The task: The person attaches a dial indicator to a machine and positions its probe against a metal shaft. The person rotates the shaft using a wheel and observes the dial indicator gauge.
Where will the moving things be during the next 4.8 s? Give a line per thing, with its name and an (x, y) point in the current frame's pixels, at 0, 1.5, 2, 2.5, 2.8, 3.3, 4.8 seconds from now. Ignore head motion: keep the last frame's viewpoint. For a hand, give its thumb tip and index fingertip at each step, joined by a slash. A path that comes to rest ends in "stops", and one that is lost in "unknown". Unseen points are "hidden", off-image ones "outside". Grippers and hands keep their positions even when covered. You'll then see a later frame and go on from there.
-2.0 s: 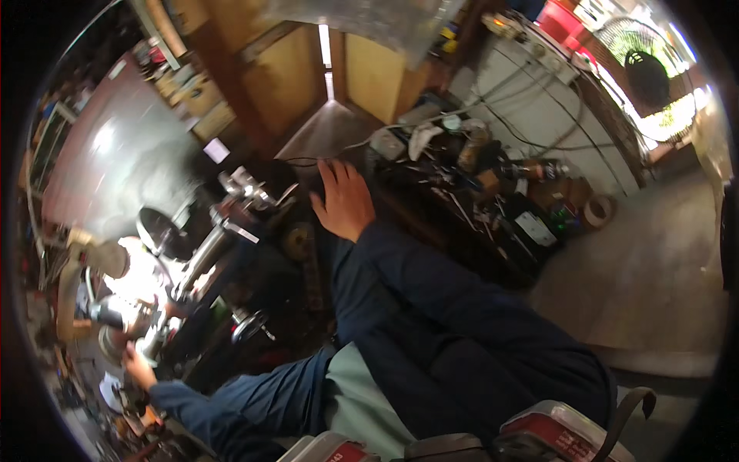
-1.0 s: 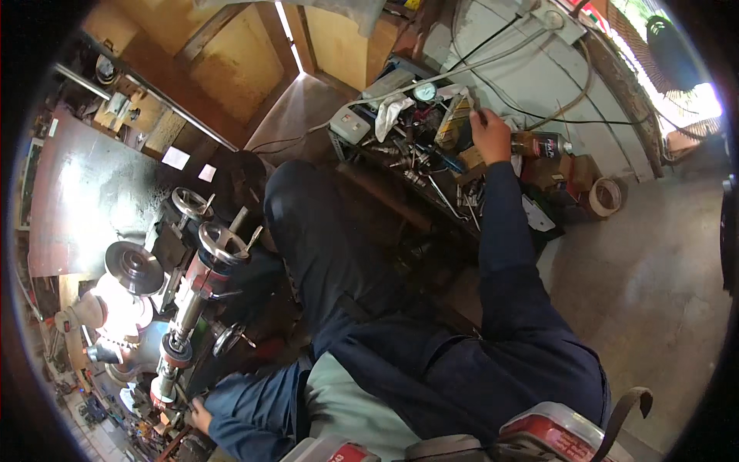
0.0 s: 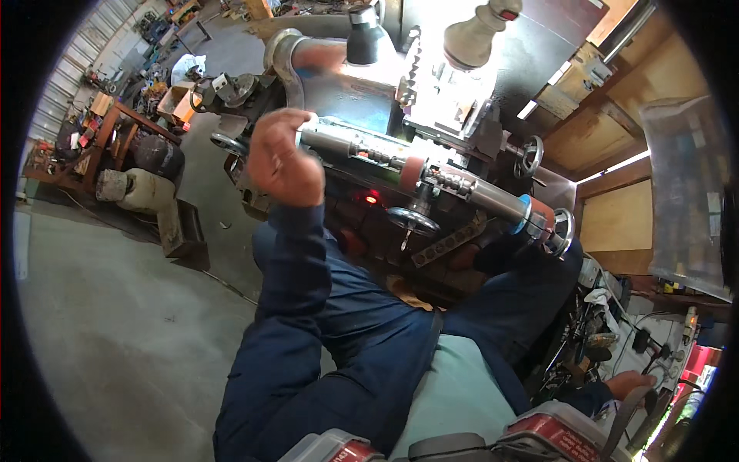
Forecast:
left hand: (274, 129)/(299, 118) (337, 145)/(340, 111) (337, 146)/(360, 128) (356, 144)/(334, 121) (367, 125)/(357, 117) (360, 125)/(347, 126) (363, 129)/(349, 128)
right hand: (653, 375)/(647, 385) (398, 135)/(420, 100) (406, 135)/(423, 105) (397, 107)/(411, 96) (386, 107)/(400, 98) stops

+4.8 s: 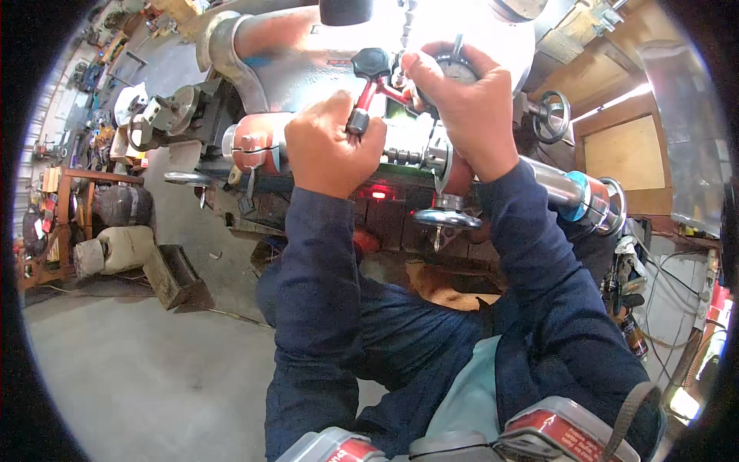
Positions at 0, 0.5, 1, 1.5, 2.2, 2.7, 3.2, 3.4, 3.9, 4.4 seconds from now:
metal camshaft: (410, 157) (410, 157) (410, 157) (410, 157) (410, 157) (410, 157) (410, 156) (408, 160) (399, 159) (393, 159)
left hand: (375, 117)/(352, 120) (376, 112)/(348, 123) (375, 113)/(347, 122) (375, 113)/(348, 123) (381, 116)/(349, 128) (390, 132)/(347, 123) (372, 129)/(342, 117) (368, 129)/(341, 118) (347, 126)/(336, 116) (223, 155)/(224, 141)
right hand: (405, 74)/(417, 62) (435, 103)/(433, 87) (433, 105)/(440, 82) (435, 103)/(439, 83) (469, 71)/(444, 62) (598, 128)/(585, 94) (609, 223)/(608, 217) (621, 197)/(617, 195) (607, 196)/(605, 195) (581, 219)/(578, 212)

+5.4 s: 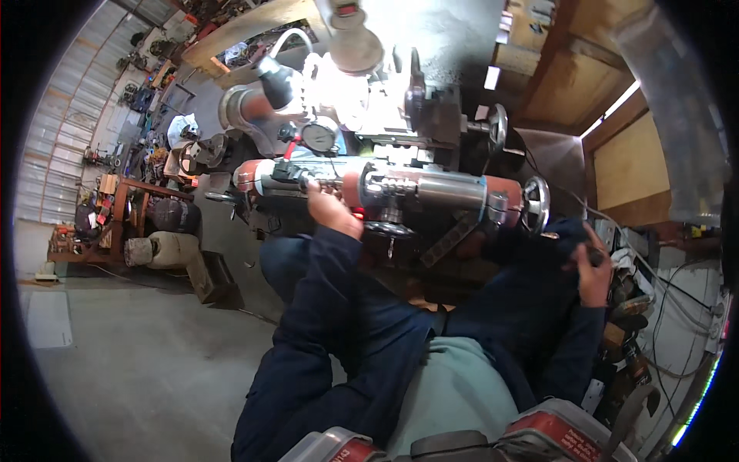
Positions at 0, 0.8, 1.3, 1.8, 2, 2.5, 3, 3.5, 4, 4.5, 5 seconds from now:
blue-handled screwdriver: (592, 254) (591, 196) (581, 182) (562, 158) (420, 154) (390, 160) (386, 164) (389, 165) (402, 159) stops
chrome spindle handwheel: (536, 206) (552, 205) (556, 206) (488, 208) stops
metal camshaft: (333, 185) (346, 183) stops
left hand: (311, 183)/(324, 180) (337, 179)/(343, 180) (342, 178)/(342, 180) (343, 182)/(344, 181) (345, 183)/(346, 172) (346, 184)/(350, 171) (346, 184)/(349, 171) (347, 185)/(352, 175) (321, 183)/(346, 189) (326, 189)/(340, 191) (347, 187)/(353, 174)
right hand: (586, 251)/(586, 244) (577, 184)/(573, 186) (554, 200)/(550, 201) (579, 153)/(574, 128) (424, 144)/(428, 120) (382, 159)/(387, 136) (386, 158)/(388, 141) (387, 160)/(393, 140) (403, 152)/(408, 128) (414, 146)/(421, 127) (411, 147)/(415, 127)

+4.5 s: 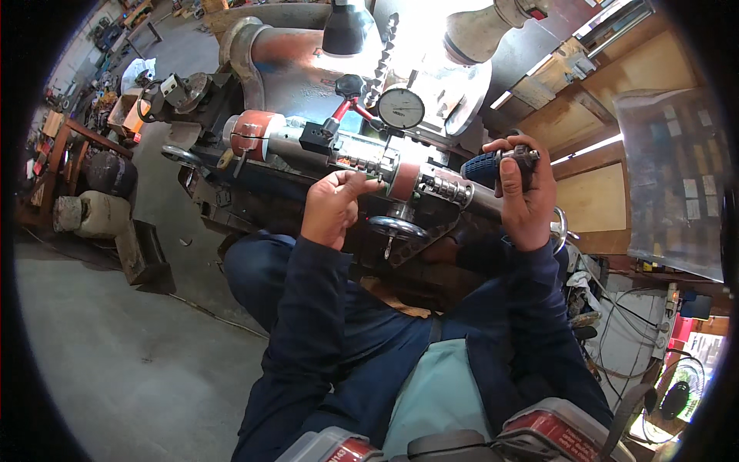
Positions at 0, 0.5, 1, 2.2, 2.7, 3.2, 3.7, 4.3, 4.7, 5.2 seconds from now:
blue-handled screwdriver: (497, 166) (495, 166) (474, 159) (460, 165) (578, 262) hidden hidden hidden hidden (568, 206)
left hand: (356, 171)/(359, 177) (381, 174)/(376, 161) (385, 168)/(375, 164) (378, 168)/(374, 168) (339, 161)/(360, 176) (342, 163)/(348, 168) (356, 173)/(355, 172) (355, 164)/(355, 168) (364, 169)/(355, 165) (375, 175)/(366, 165)
right hand: (507, 159)/(510, 141) (509, 159)/(510, 140) (479, 153)/(481, 133) (468, 157)/(474, 136) (585, 233)/(582, 221) (562, 253)/(558, 244) (545, 243)/(543, 241) (543, 234)/(537, 232) (553, 249)/(551, 250) (574, 210)/(591, 184)

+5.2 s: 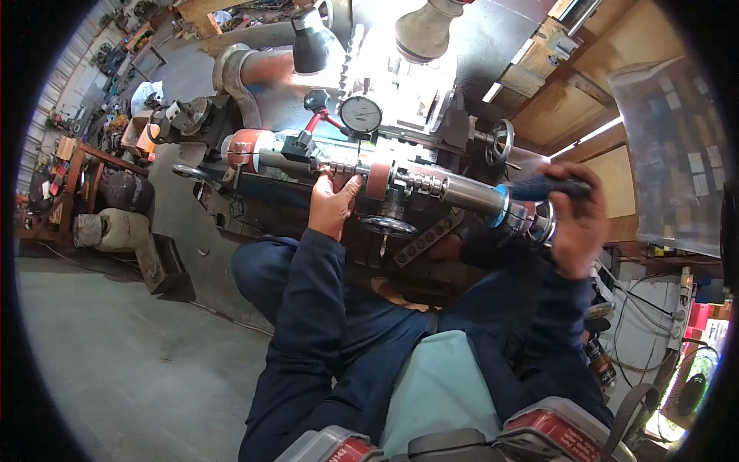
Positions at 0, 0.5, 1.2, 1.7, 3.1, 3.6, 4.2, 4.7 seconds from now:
blue-handled screwdriver: (545, 188) (423, 155) hidden hidden (565, 317) hidden hidden hidden
left hand: (359, 178)/(351, 169) (358, 181)/(349, 173) (360, 190)/(363, 185) (311, 183)/(317, 181) (246, 197)/(230, 189) (395, 276)/(385, 262) (515, 258)/(516, 252) (463, 190)/(472, 190)
right hand: (553, 193)/(568, 162) (425, 149)/(426, 124) (562, 227)/(562, 217) (555, 200)/(552, 196) (571, 316)/(572, 317) (565, 300)/(569, 307) (588, 281)/(587, 285) (538, 205)/(543, 192)

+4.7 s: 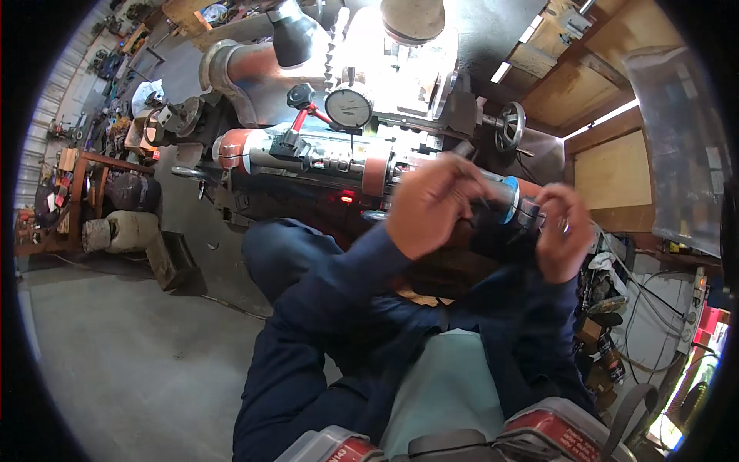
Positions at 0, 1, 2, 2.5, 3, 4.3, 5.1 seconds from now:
metal camshaft: (344, 166) (419, 172) (432, 180) (417, 175) (413, 174) stops
L-shaped hex key: hidden (389, 121) (387, 123) (405, 130) (385, 123) (430, 226) (434, 219)
left hand: (469, 188)/(479, 187) (401, 150)/(391, 144) (402, 147)/(401, 138) (402, 146)/(405, 141) (401, 143)/(400, 141) (402, 226)/(425, 181) (407, 220)/(425, 178)
right hand: (552, 202)/(558, 187) (562, 219)/(577, 203) (578, 216)/(594, 199) (559, 149)/(576, 139) (548, 151)/(571, 141) (557, 185)/(556, 162) (563, 206)/(565, 183)

